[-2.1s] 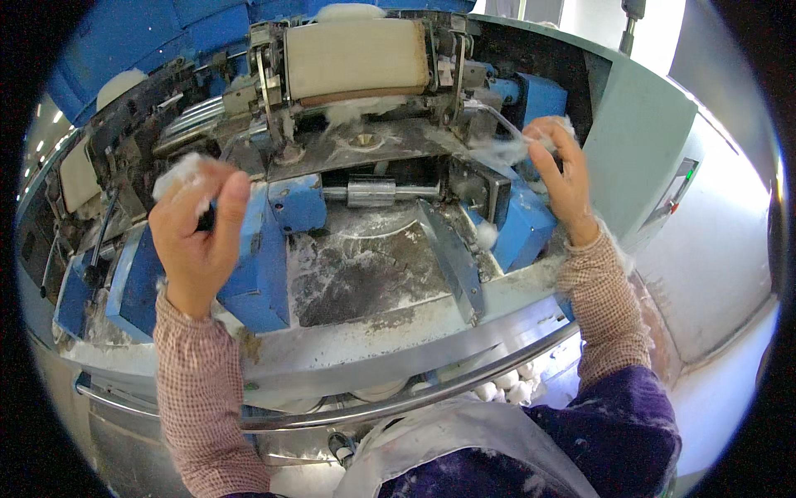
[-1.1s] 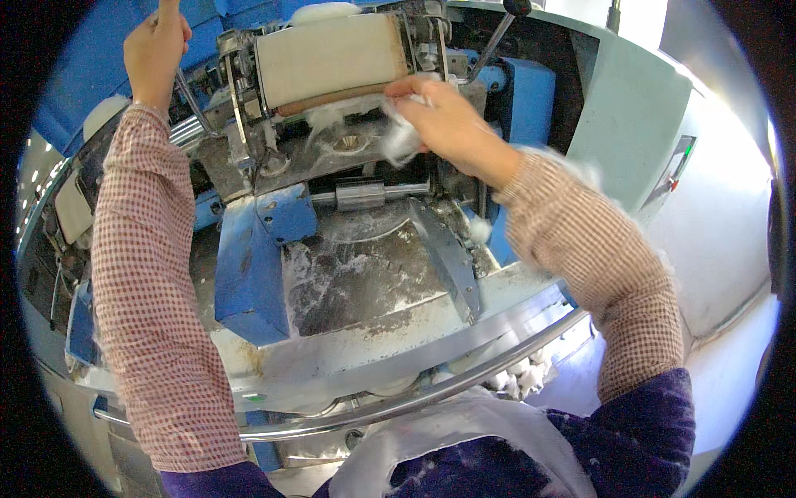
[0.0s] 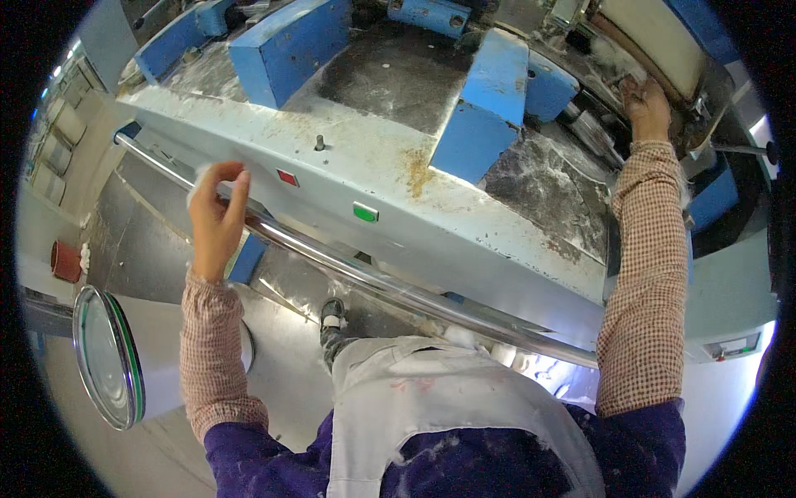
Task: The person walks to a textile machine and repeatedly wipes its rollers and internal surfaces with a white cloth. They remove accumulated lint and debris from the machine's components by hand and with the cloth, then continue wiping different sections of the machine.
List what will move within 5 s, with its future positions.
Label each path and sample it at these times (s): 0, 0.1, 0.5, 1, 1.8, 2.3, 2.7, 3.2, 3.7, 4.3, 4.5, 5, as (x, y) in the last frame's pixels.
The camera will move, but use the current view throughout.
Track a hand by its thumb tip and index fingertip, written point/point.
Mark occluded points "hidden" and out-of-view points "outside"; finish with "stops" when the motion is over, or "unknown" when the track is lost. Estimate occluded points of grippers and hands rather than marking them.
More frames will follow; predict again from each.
large wad of white cotton: (618, 62) (619, 64) (612, 67) (625, 71) (660, 93) (641, 81) (639, 75) (637, 73) (618, 63) (606, 56) (614, 58) (622, 62)
left hand: (245, 175)/(241, 170) (263, 176)/(257, 177) (271, 177)/(265, 187) (268, 175)/(259, 188) (267, 146)/(261, 150) (613, 50)/(603, 50) (604, 56)/(608, 64) (633, 209)/(634, 173) (588, 328)/(619, 290) (585, 302)/(599, 272) (582, 299)/(592, 277) (553, 306)/(571, 282)
right hand: (648, 76)/(639, 73) (637, 76)/(635, 74) (615, 90)/(624, 85) (637, 80)/(639, 77) (649, 112)/(641, 109) (629, 64)/(621, 63) (623, 49)/(609, 40) (621, 48)/(607, 44) (610, 42)/(601, 41) (603, 40)/(597, 35) (609, 44)/(600, 38) (622, 54)/(609, 44)

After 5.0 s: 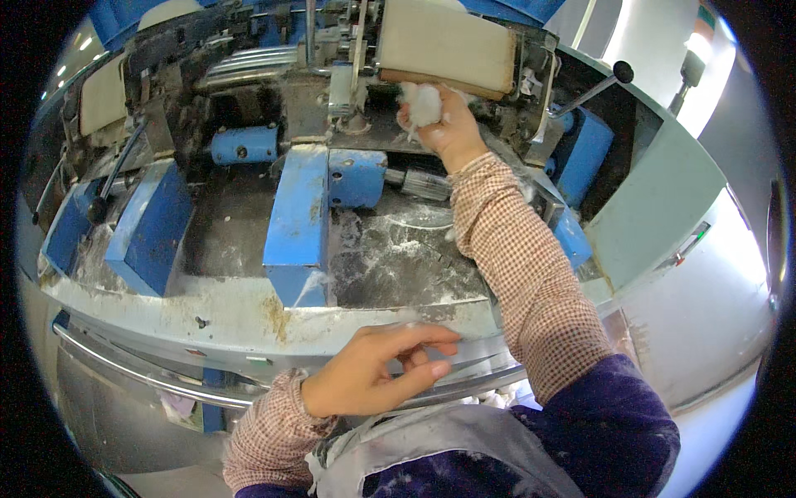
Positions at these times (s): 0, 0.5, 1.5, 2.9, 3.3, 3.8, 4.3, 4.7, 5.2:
large wad of white cotton: (423, 105) (442, 90) (436, 114) (406, 259) (417, 244) (508, 346) (555, 409) (546, 405) (541, 411)
left hand: (438, 373)/(449, 343) (210, 374)/(204, 371) (181, 347)/(189, 369) (426, 82)/(433, 86) (445, 130)/(437, 132) (503, 301)/(492, 275) (467, 124)/(448, 109) (404, 102)/(391, 97) (446, 119)/(430, 108)
right hand: (434, 84)/(418, 82) (441, 70)/(423, 67) (440, 107)/(427, 109) (438, 281)/(434, 240) (441, 283)/(450, 220) (498, 329)/(509, 278) (561, 390)/(564, 383) (565, 388)/(563, 387) (564, 394)/(554, 391)

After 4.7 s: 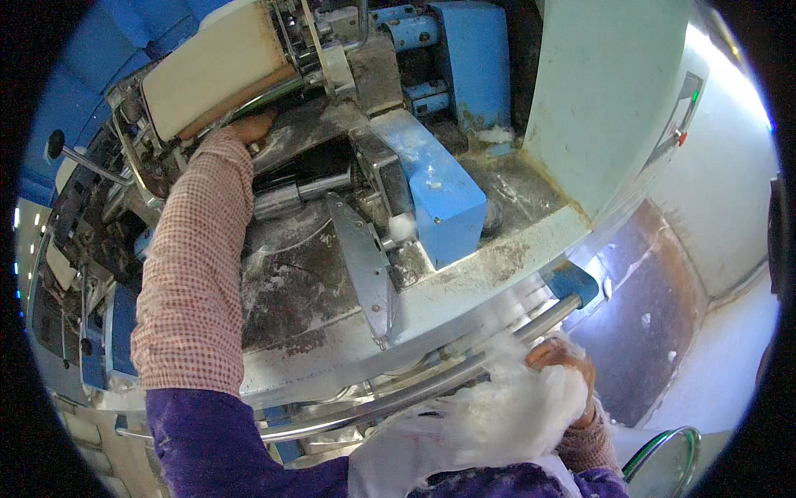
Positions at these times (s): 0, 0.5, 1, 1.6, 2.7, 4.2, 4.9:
large wad of white cotton: (512, 405) (517, 404) (505, 409) (499, 403) (429, 445) hidden hidden
left hand: (278, 110)/(272, 109) (310, 106)/(300, 101) (330, 99)/(316, 91) (328, 105)/(321, 90) (402, 459)/(417, 396) (302, 432)/(292, 421) (316, 431)/(302, 419)
right hand: (536, 380)/(538, 374) (545, 380)/(536, 374) (538, 380)/(526, 377) (510, 399)/(509, 376) (418, 401)/(394, 370) (558, 322)/(574, 305) (612, 316)/(616, 304)

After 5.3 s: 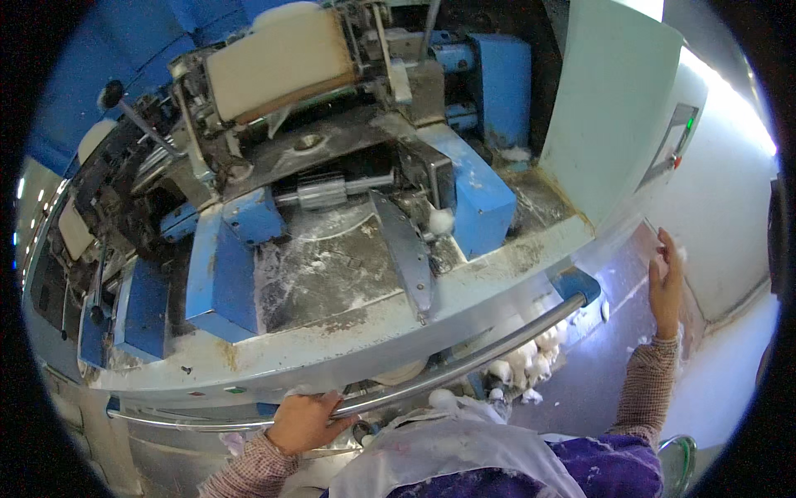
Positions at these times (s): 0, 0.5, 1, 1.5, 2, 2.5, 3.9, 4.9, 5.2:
metal lever with black knob: (134, 117) (134, 117) (134, 117) (137, 120) (138, 119) (143, 103) (143, 103) hidden hidden
metal lever with black knob: (430, 25) (430, 25) (430, 25) (427, 6) (424, 15) (432, 10) outside stops
beige cloth roller cover: (279, 65) (279, 65) (279, 65) (279, 65) (279, 65) (279, 65) (281, 24) (268, 26) (266, 28)
small white lint tuft: hidden hidden hidden hidden hidden hidden (384, 16) (366, 10) (362, 19)
left hand: (354, 421)/(333, 409) (355, 426)/(347, 400) (64, 157)/(68, 127) (122, 49)/(141, 52) (117, 78)/(105, 56) (361, 80)/(364, 94) (250, 61)/(275, 27) (243, 10)/outside (246, 6)/outside
right hand: (656, 260)/(652, 254) (414, 234)/(399, 208) outside outside outside outside (376, 75)/(376, 61) (342, 58)/(347, 52) (356, 62)/(362, 58)

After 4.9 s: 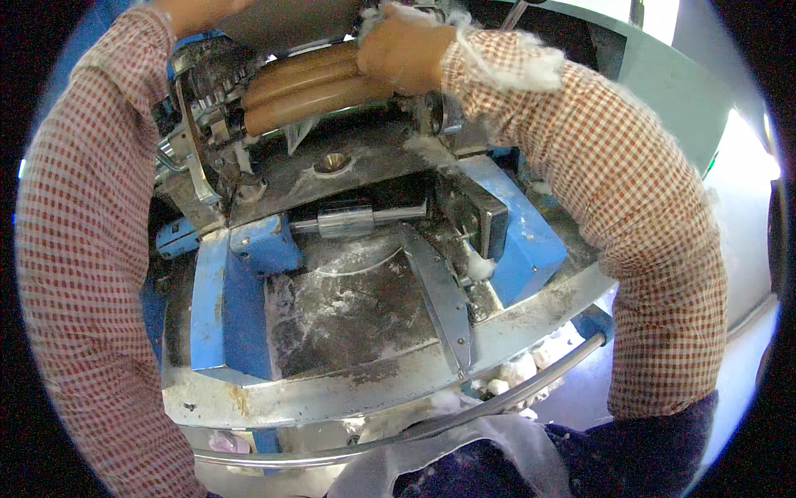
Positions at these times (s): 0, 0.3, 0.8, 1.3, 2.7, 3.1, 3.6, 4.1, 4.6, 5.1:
small white lint tuft: (404, 15) (401, 24) (374, 32) (238, 110) (447, 65) (246, 101) (339, 97) (249, 92) (274, 64) (300, 241)
left hand: outside outside outside outside (279, 9)/outside (278, 1)/outside outside stops
right hand: (372, 65)/(378, 59) (391, 72)/(396, 68) (358, 86)/(348, 76) (267, 153)/(255, 146) (455, 186)/(418, 169) (264, 150)/(252, 143) (338, 204)/(312, 186) (259, 141)/(245, 129) (260, 125)/(256, 107) (324, 303)/(318, 284)

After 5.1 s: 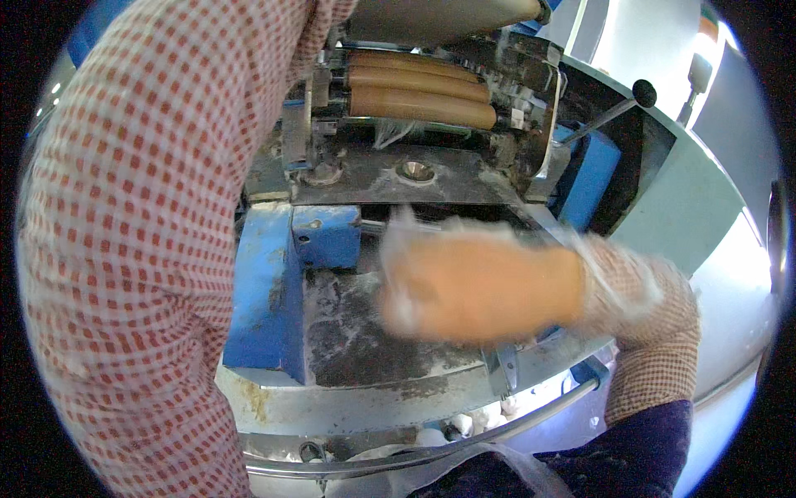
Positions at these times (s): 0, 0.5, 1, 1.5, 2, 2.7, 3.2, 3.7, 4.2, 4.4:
metal lever with black knob: hidden hidden hidden outside outside (194, 60) (202, 112) (238, 186) hidden hidden
metal lever with black knob: (614, 112) (614, 112) (614, 112) (614, 112) (614, 112) (613, 120) (611, 162) (579, 192) (575, 179) (575, 180)
beige cloth roller cover: (442, 19) (438, 13) (415, 22) (446, 24) (431, 60) (429, 71) stops
small white lint tuft: (400, 243) (447, 65) (373, 49) (539, 217) (670, 97) (620, 83) (642, 133) (612, 224) (615, 200) (619, 202)
left hand: outside outside outside (398, 50)/(449, 25) (384, 93)/(425, 63) outside (139, 10)/(127, 106) (234, 267)/(233, 252) (181, 430)/(179, 426) (184, 416)/(186, 414)
right hand: (415, 312)/(410, 291) (401, 142)/(403, 99) (334, 111)/(341, 87) (512, 311)/(513, 266) (661, 97)/(660, 77) (651, 53)/(625, 73) (678, 137)/(649, 163) (632, 245)/(596, 271) (628, 214)/(604, 225) (626, 211)/(601, 209)

